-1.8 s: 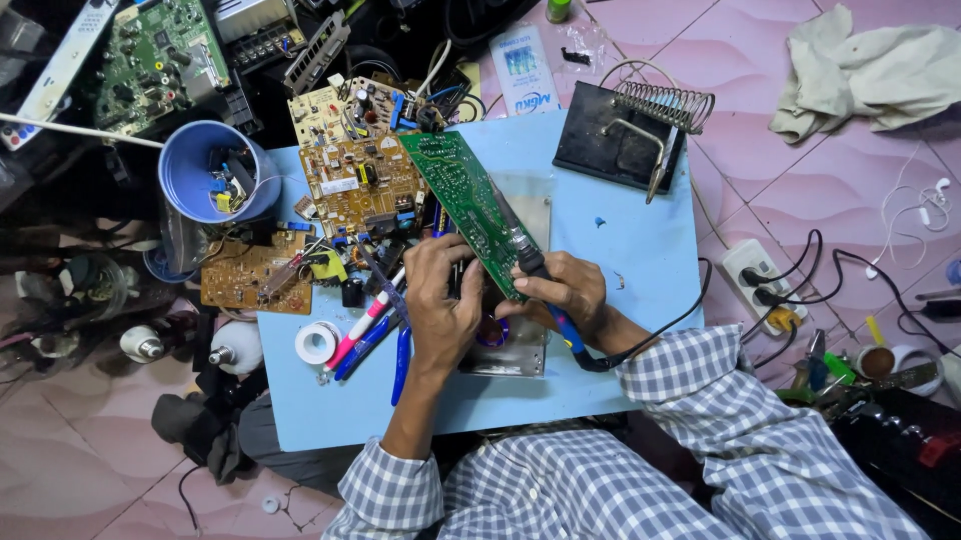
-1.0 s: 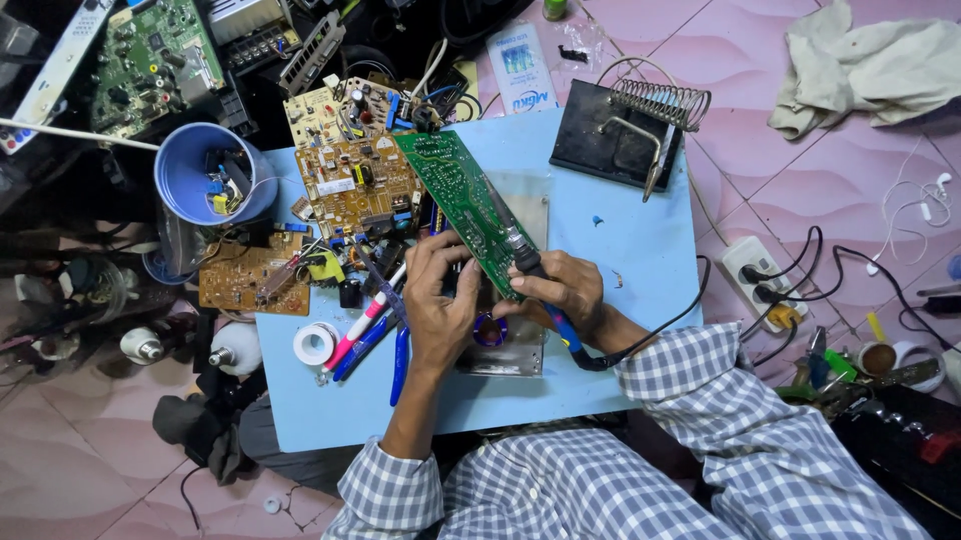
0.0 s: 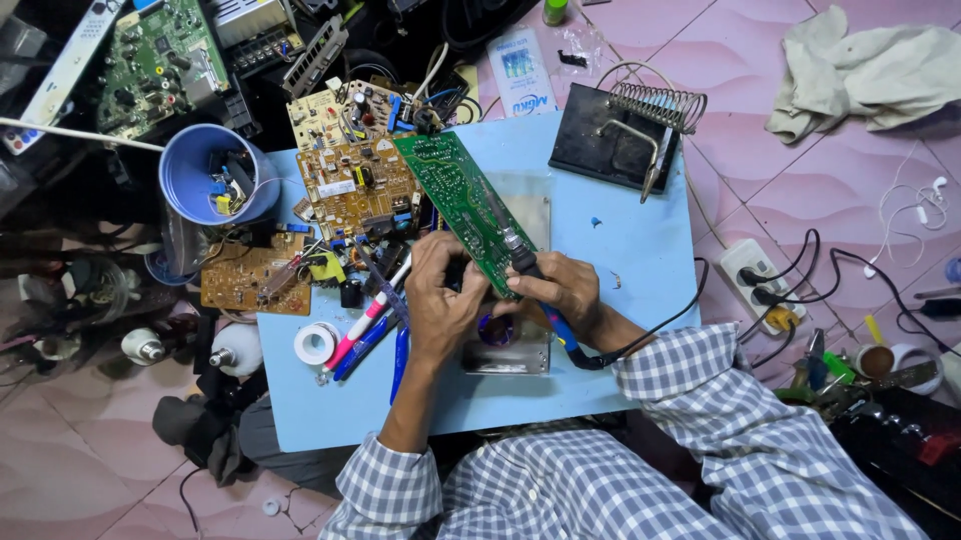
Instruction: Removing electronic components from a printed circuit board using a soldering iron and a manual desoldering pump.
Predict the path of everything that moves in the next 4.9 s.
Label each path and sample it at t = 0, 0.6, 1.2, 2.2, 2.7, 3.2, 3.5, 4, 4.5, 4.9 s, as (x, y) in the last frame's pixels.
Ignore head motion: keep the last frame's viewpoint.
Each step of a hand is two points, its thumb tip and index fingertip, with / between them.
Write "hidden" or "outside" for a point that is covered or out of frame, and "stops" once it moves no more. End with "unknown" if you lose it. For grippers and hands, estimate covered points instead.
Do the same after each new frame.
blue-handled soldering iron: (530, 270) (548, 253) (527, 265) (535, 262) stops
left hand: (478, 261)/(471, 260) (437, 300)/(433, 309) (459, 274)/(460, 252) (476, 253)/(476, 249) (483, 252)/(482, 246) (469, 252)/(468, 244) stops
right hand: (501, 304)/(508, 284) (512, 294)/(528, 267) (503, 300)/(506, 280) (501, 299)/(515, 275) (498, 303)/(518, 276) (496, 310)/(514, 280) (496, 310)/(514, 281) (494, 309)/(510, 280) (498, 313)/(516, 282) (500, 312)/(519, 282)

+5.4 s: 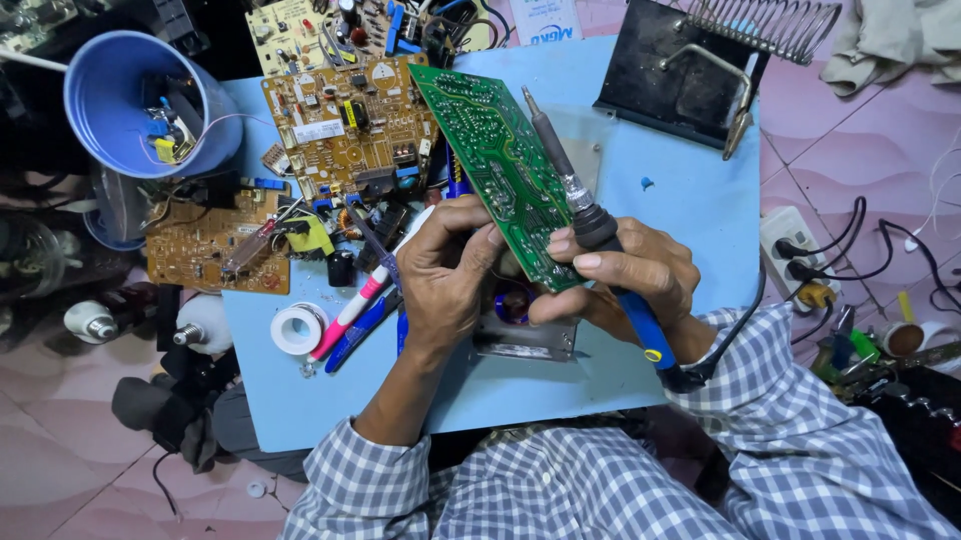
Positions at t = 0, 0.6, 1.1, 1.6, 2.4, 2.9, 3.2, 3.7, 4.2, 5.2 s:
green circuit board: (499, 170) (501, 170) (504, 170) (503, 149) (499, 152) (492, 144) (498, 144) (497, 148) (522, 132) (514, 138)
blue-handled soldering iron: (599, 237) (600, 240) (603, 239) (591, 232) (571, 234) (561, 236) (578, 222) (591, 204) (592, 200) (569, 209)
left hand: (501, 228)/(496, 219) (498, 230)/(495, 219) (499, 229)/(498, 215) (492, 228)/(499, 204) (490, 227)/(488, 205) (518, 256)/(459, 198) (515, 255)/(455, 200) (512, 254)/(468, 201) (525, 263)/(472, 206) (510, 258)/(461, 202)
right hand: (539, 302)/(576, 266) (540, 303)/(576, 267) (539, 302)/(581, 265) (529, 298)/(569, 259) (519, 300)/(544, 258) (522, 298)/(543, 257) (556, 311)/(564, 241) (540, 262)/(580, 213) (528, 267)/(581, 208) (521, 280)/(553, 221)

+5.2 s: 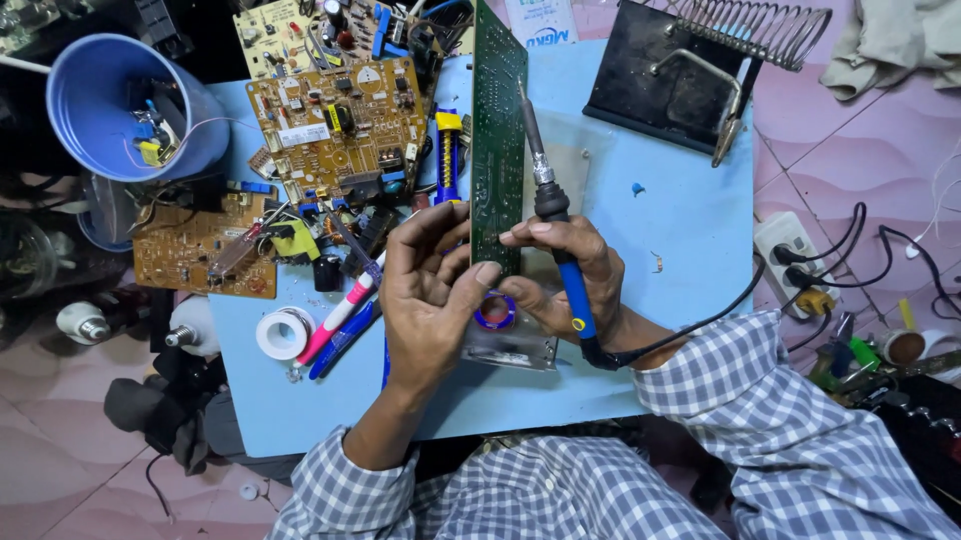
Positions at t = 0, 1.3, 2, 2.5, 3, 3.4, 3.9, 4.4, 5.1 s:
green circuit board: (499, 145) (502, 163) (505, 163) stops
blue-handled soldering iron: (556, 218) (670, 253) (659, 251) (659, 254) stops
right hand: (507, 288)/(539, 229) (697, 266)/(692, 235) (670, 244)/(659, 234) (676, 250)/(661, 236) (675, 248)/(660, 238) (668, 253)/(653, 241) stops

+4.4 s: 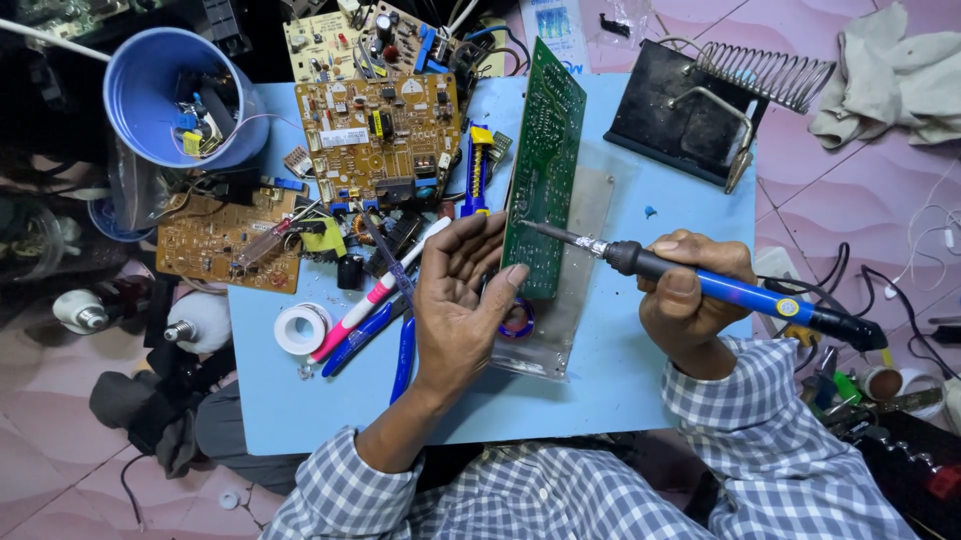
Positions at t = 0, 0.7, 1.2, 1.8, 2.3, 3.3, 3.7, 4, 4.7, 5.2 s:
blue-handled soldering iron: (670, 272) (672, 271) (678, 272) (671, 272) (671, 271) (583, 233) (600, 234) (612, 231) (601, 233) (596, 243)
left hand: (523, 271)/(478, 219) (523, 271)/(478, 219) (523, 271)/(478, 219) (523, 270)/(478, 219) (522, 269)/(478, 218) (487, 258)/(485, 221) (521, 236)/(524, 214) (528, 219)/(536, 213) (520, 229)/(524, 214) (523, 229)/(523, 224)
right hand: (684, 265)/(669, 258) (680, 263)/(668, 257) (691, 269)/(675, 259) (684, 266)/(669, 259) (681, 262)/(667, 256) (523, 300)/(563, 259) (538, 303)/(583, 265) (548, 302)/(591, 266) (546, 303)/(580, 267) (547, 297)/(577, 278)

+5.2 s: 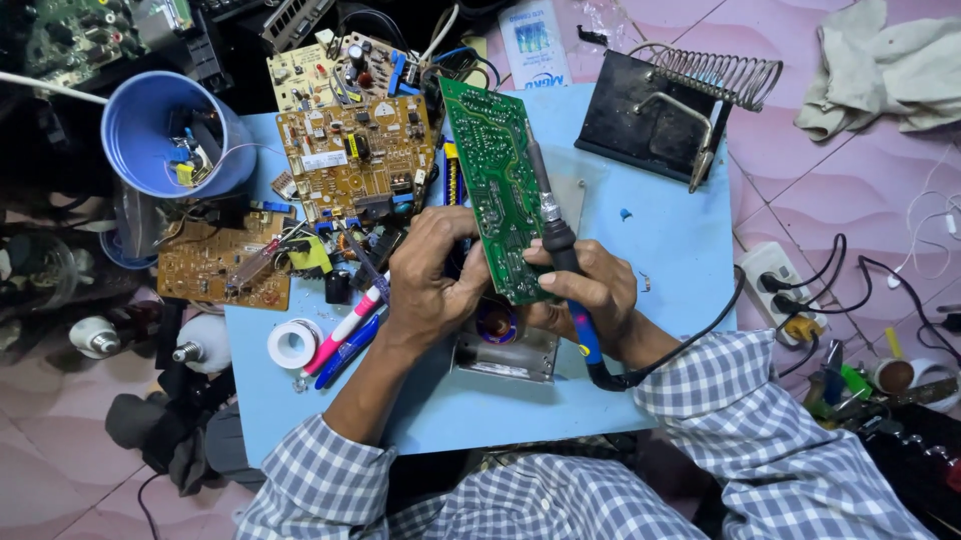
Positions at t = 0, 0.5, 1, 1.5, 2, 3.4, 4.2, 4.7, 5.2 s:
green circuit board: (500, 191) (495, 193) (522, 165) (498, 185) (481, 196) (514, 226) (502, 231) stops
blue-handled soldering iron: (562, 247) (557, 256) (603, 239) (581, 248) (538, 256) (573, 197) (552, 206) (535, 213) (535, 210)
left hand: (490, 238)/(490, 233) (490, 241)/(481, 245) (486, 244)/(485, 242) (468, 264)/(482, 263) (472, 253)/(471, 245) (531, 308)/(506, 246) (485, 265)/(488, 256) (475, 270)/(476, 264) (479, 269)/(483, 261)
right hand: (519, 302)/(544, 282) (525, 301)/(533, 291) (552, 284)/(580, 271) (538, 294)/(560, 282) (503, 312)/(523, 286) (536, 276)/(572, 192) (489, 311)/(538, 224) (482, 335)/(519, 235) (481, 344)/(522, 230)

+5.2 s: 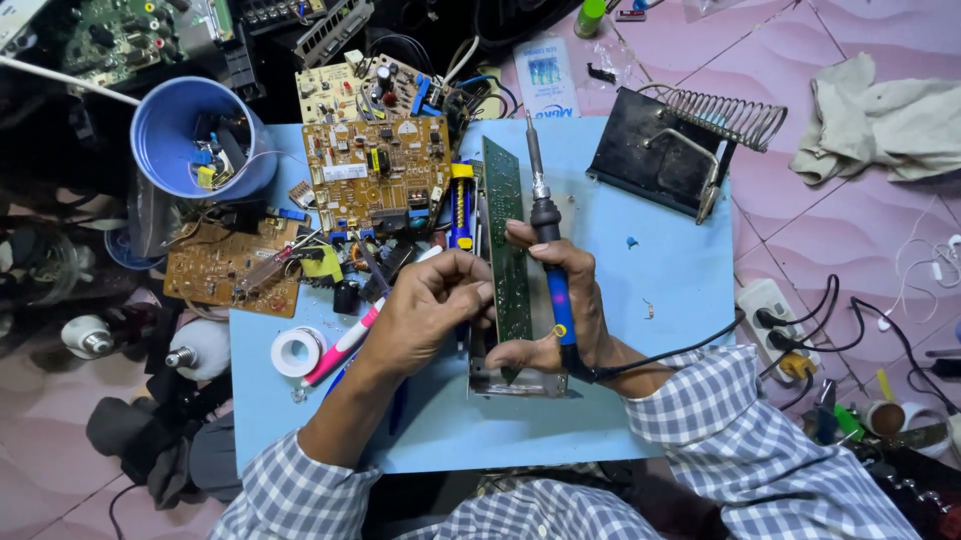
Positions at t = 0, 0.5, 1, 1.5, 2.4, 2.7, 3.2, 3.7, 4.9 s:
green circuit board: (509, 252) (505, 242) (529, 229) (524, 235) (531, 224) (520, 226) (521, 219) stops
blue-handled soldering iron: (548, 234) (565, 236) (592, 243) (586, 239) (590, 232) (596, 221) (642, 241) (620, 233) (611, 261)
left hand: (490, 288)/(494, 281) (487, 286)/(492, 276) (483, 279)/(494, 277) (480, 276)/(490, 279) (485, 285)/(484, 253) (473, 264)/(480, 240) (463, 261)/(470, 234) (458, 252)/(466, 229) (449, 251)/(457, 223)
right hand: (489, 363)/(535, 252) (491, 379)/(545, 259) (491, 355)/(570, 268) (506, 352)/(571, 262) (521, 314)/(572, 254) (542, 285)/(575, 244) (683, 285)/(651, 217) (631, 225)/(634, 223) (613, 255)/(625, 252)

